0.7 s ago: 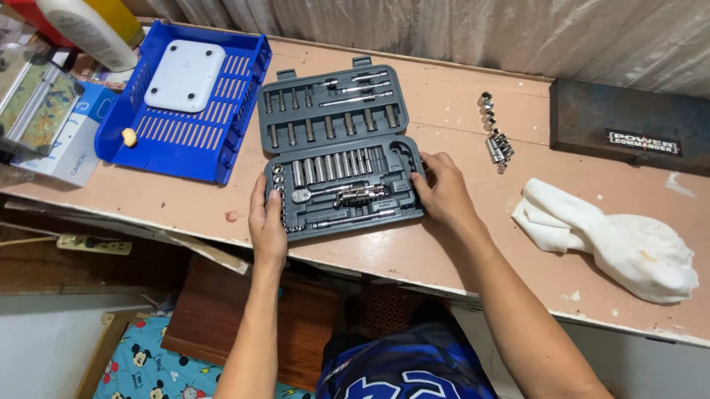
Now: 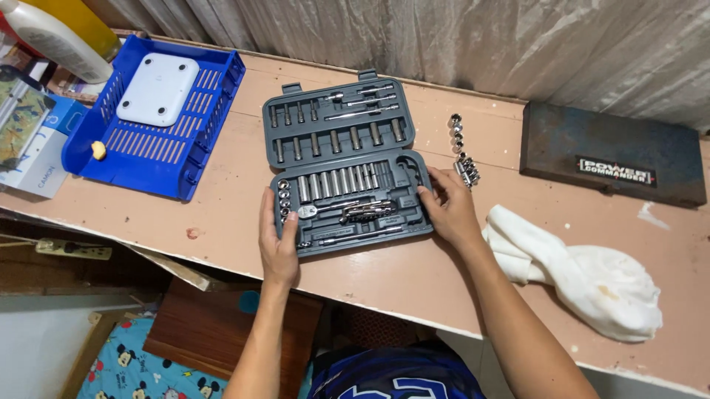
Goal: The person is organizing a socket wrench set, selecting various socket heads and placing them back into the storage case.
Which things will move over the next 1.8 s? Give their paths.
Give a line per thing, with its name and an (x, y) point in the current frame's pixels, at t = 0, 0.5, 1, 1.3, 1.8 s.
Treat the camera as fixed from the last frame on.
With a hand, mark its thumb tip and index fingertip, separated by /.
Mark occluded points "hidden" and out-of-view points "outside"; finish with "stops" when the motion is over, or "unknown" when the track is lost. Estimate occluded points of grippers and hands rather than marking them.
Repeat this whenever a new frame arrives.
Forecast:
gray socket wrench set case: (344, 165) (358, 164) (363, 165) stops
left hand: (292, 213)/(270, 190) (300, 209)/(275, 188) (414, 205)/(410, 187) (429, 213)/(427, 200) (391, 219)/(390, 208)
right hand: (419, 189)/(425, 169) (432, 191)/(436, 170) (489, 191)/(488, 184) (472, 196)/(478, 184) (457, 182)/(468, 177)

